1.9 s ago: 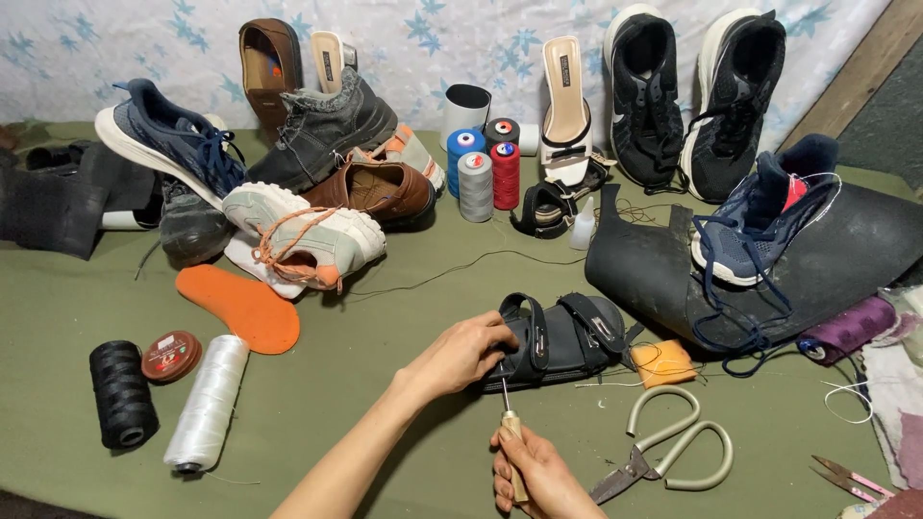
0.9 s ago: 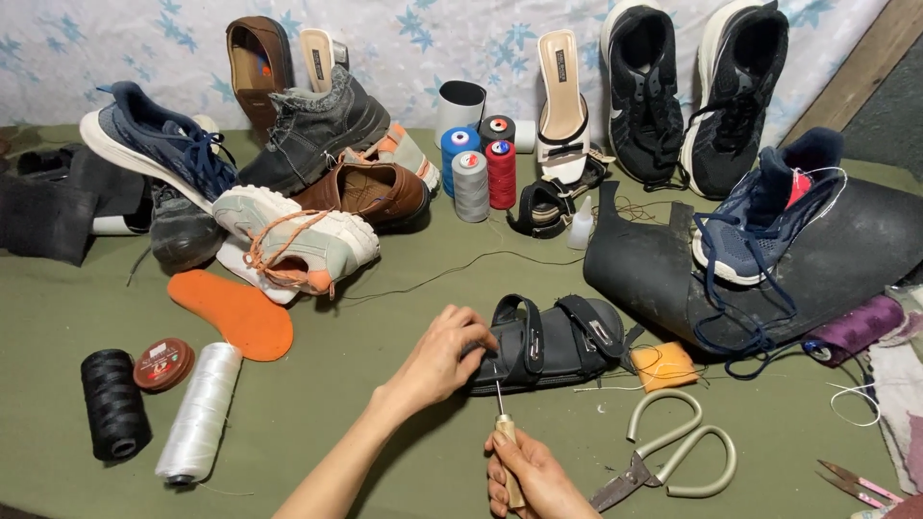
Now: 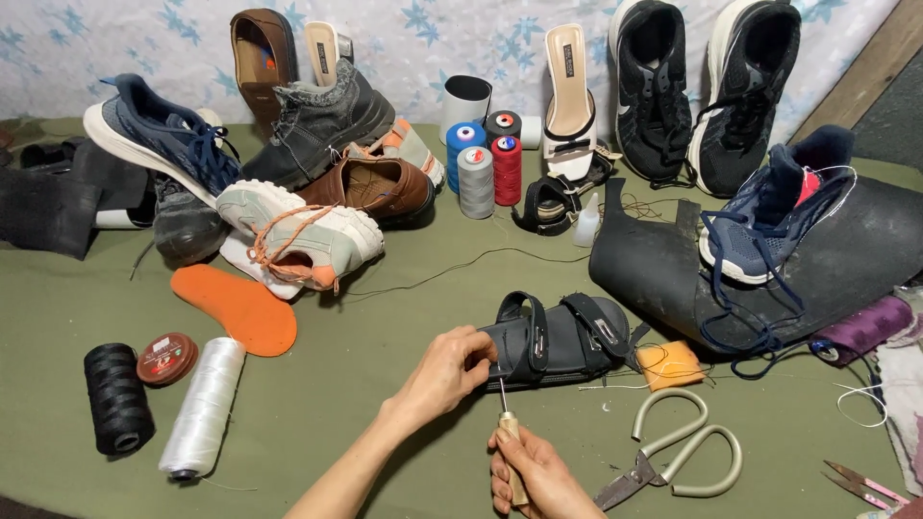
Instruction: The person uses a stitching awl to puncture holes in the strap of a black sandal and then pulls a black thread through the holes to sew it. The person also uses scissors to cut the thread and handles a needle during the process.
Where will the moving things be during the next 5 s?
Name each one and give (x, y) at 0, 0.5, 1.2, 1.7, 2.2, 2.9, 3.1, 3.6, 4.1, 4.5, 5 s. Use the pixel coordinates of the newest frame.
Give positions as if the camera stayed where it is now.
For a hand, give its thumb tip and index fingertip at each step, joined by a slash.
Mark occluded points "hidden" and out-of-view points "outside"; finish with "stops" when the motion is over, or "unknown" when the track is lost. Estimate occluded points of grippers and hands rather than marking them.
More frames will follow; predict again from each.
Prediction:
wooden-handled stitching awl: (509, 430) (510, 429) (527, 421) (543, 416) (546, 416) (547, 418) (548, 417) (547, 421) (557, 424) (551, 429) (556, 432)
left hand: (481, 362)/(487, 366) (476, 374)/(495, 366) (499, 383)/(501, 360) (510, 379)/(511, 354) (511, 379)/(512, 355) (511, 380)/(514, 358) (512, 380)/(515, 358) (514, 382)/(516, 358) (520, 386)/(523, 362) stops
right hand: (496, 432)/(492, 447) (501, 430)/(494, 444) (531, 405)/(515, 429) (536, 414)/(535, 440) (540, 426)/(550, 440) (538, 433)/(561, 443) (539, 433)/(565, 443) (541, 422)/(541, 452) (546, 443)/(575, 448) (546, 432)/(546, 462) (546, 451)/(574, 461)

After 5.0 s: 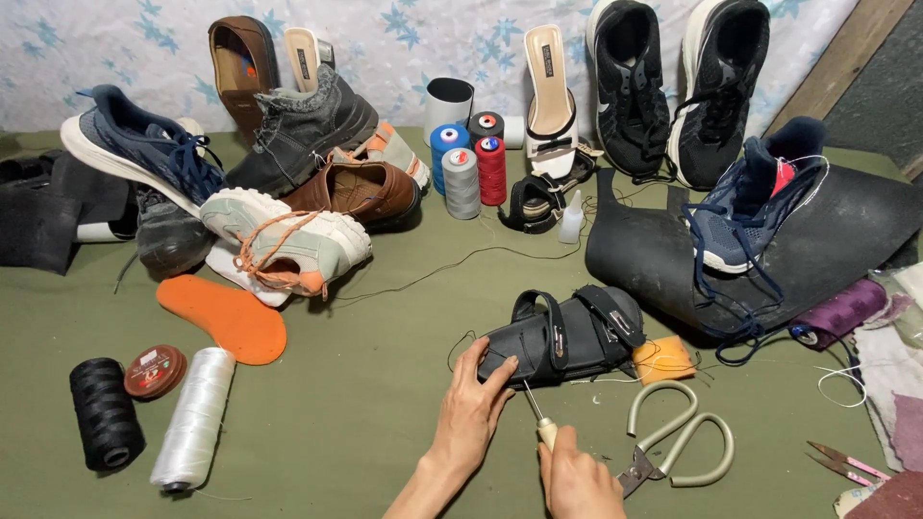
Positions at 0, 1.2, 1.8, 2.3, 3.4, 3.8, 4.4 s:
black strap sandal: (557, 337) (551, 328) (548, 330) (548, 330) (540, 325) stops
wooden-handled stitching awl: (547, 430) (568, 450) (567, 466) (641, 398) (701, 383) stops
black sewing thread: (460, 342) (460, 342) (489, 352) (484, 351) stops
left hand: (507, 387)/(511, 361) (498, 385)/(503, 378) (522, 379)/(526, 386) (518, 374)/(515, 384) (514, 374)/(510, 384) (512, 367)/(506, 378) (507, 380)/(508, 381)
right hand: (537, 450)/(565, 458) (564, 468)/(576, 451) (560, 481)/(572, 487) (630, 407)/(643, 408) (536, 366)/(523, 345) (526, 357)/(520, 348) (529, 358)/(521, 348)

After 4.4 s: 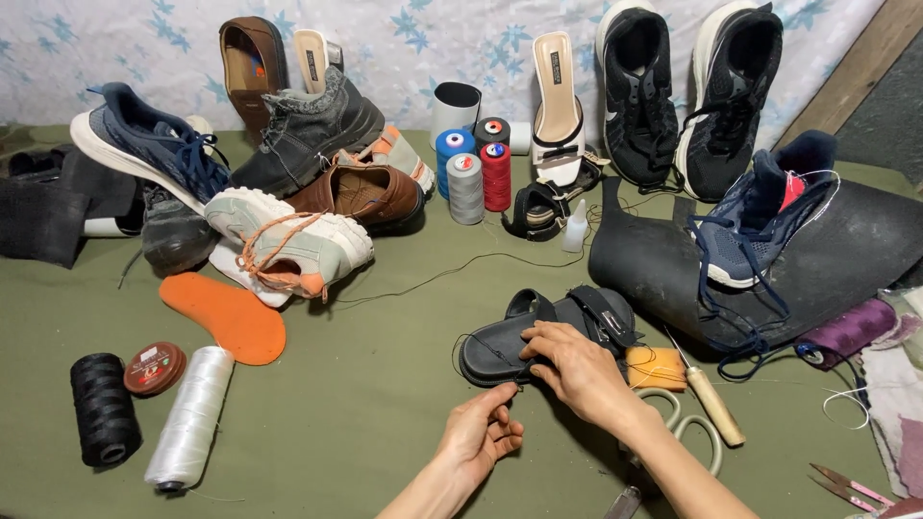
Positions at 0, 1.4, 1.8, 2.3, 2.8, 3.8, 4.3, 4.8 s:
black sewing thread: (485, 355) (486, 358) (491, 356) (497, 365) (507, 368) (496, 358) stops
left hand: (511, 389)/(513, 390) (511, 379)/(516, 385) (517, 378)/(511, 381) (519, 396)/(514, 400) (490, 366)/(491, 351) (486, 356)/(482, 362) (456, 354)/(456, 353) (481, 351)/(482, 352)
right hand: (534, 368)/(527, 357) (534, 367)/(528, 359) (533, 367)/(527, 359) (534, 368)/(528, 360) (537, 371)/(527, 362) (510, 364)/(517, 363) (513, 363)/(521, 361) (500, 368)/(506, 360)

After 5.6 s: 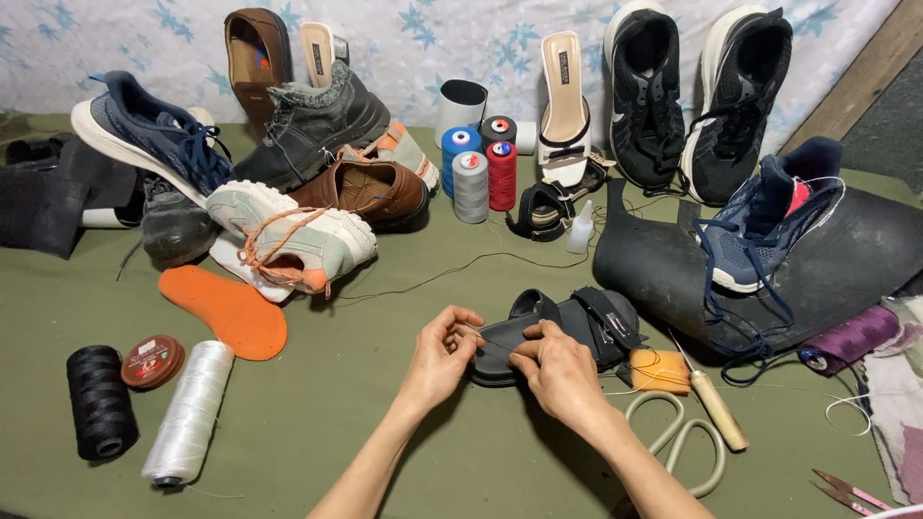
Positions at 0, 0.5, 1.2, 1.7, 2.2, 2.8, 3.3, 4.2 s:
black strap sandal: (552, 332) (554, 329) (555, 329) (552, 331) (550, 337) (546, 337) (535, 355) (487, 302)
black sewing thread: (495, 345) (497, 348) (500, 351) (488, 345) (505, 357) hidden hidden (494, 392)
left hand: (471, 340)/(481, 325) (486, 351)/(496, 332) (488, 356)/(498, 336) (472, 338)/(485, 330) (492, 343)/(495, 341) (503, 321)/(494, 303) (520, 332)/(483, 347) (468, 314)/(458, 321)
right hand: (514, 358)/(510, 365) (501, 363)/(502, 352) (504, 363)/(514, 365) (517, 354)/(517, 355) (540, 371)/(534, 372) (512, 384)/(529, 376) (525, 403)/(545, 391) (533, 333)/(529, 322)

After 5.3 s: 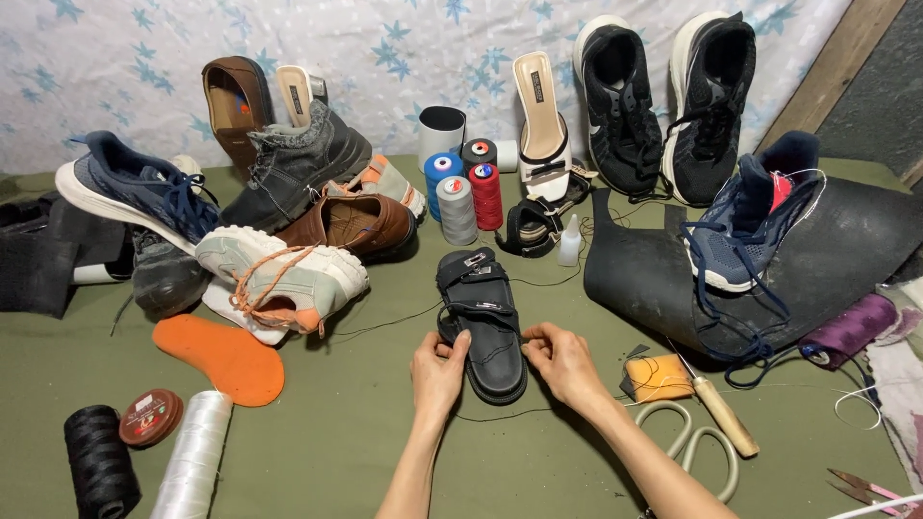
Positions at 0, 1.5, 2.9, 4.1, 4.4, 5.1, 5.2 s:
black strap sandal: (483, 323) (484, 322) (484, 322) (504, 330) stops
black sewing thread: (505, 350) (510, 345) (515, 345) (435, 347) (418, 336) (410, 316) (409, 307)
left hand: (464, 338)/(456, 347) (465, 338)/(457, 347) (464, 339)/(458, 347) (408, 348)/(414, 364) (371, 337)/(378, 346) (348, 300)/(349, 319) (338, 287)/(345, 304)
right hand: (528, 352)/(525, 343) (524, 347)/(527, 346) (535, 339)/(534, 340) (550, 339)/(543, 339) (551, 330)/(547, 336) (562, 328)/(558, 337) (548, 332)/(547, 339)

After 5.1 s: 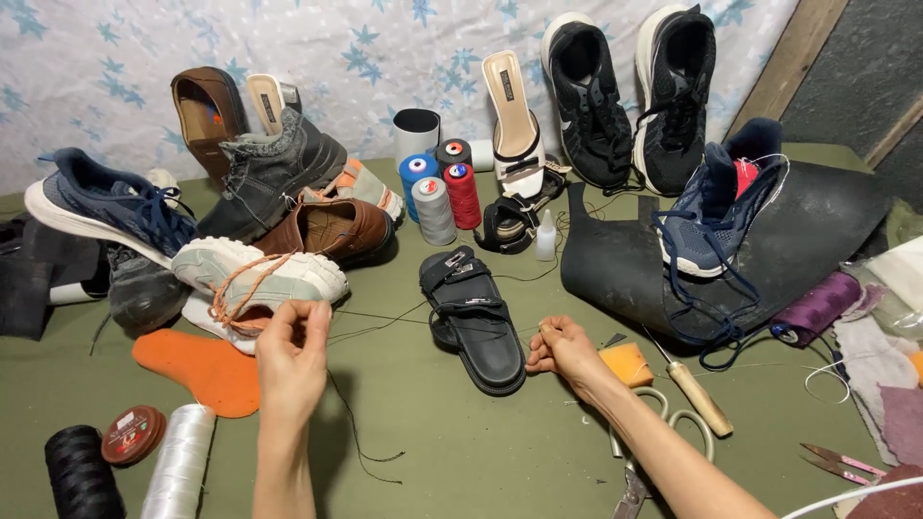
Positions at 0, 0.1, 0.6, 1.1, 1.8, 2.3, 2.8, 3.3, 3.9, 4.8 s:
black strap sandal: (473, 319) (473, 319) (473, 319) (473, 319) (433, 344) (425, 344) (429, 333) (432, 331) stops
black sewing thread: (387, 319) (384, 310) (378, 314) (360, 348) (333, 355) (340, 350) (340, 350) (340, 350) (375, 339) (370, 342)
left hand: (321, 306)/(324, 324) (310, 293)/(319, 310) (260, 266)/(278, 279) (258, 279)/(268, 304) (138, 271)/(141, 301) (444, 374)/(444, 352) (443, 357)/(440, 367) (445, 351)/(435, 377) (459, 372)/(455, 369) (453, 368)/(450, 366)
right hand: (541, 322)/(538, 331) (528, 327)/(527, 333) (524, 343)/(518, 336) (499, 353)/(490, 296) (480, 356)/(458, 324) (471, 338)/(462, 324) (486, 338)/(469, 317) (488, 345)/(464, 324) stops

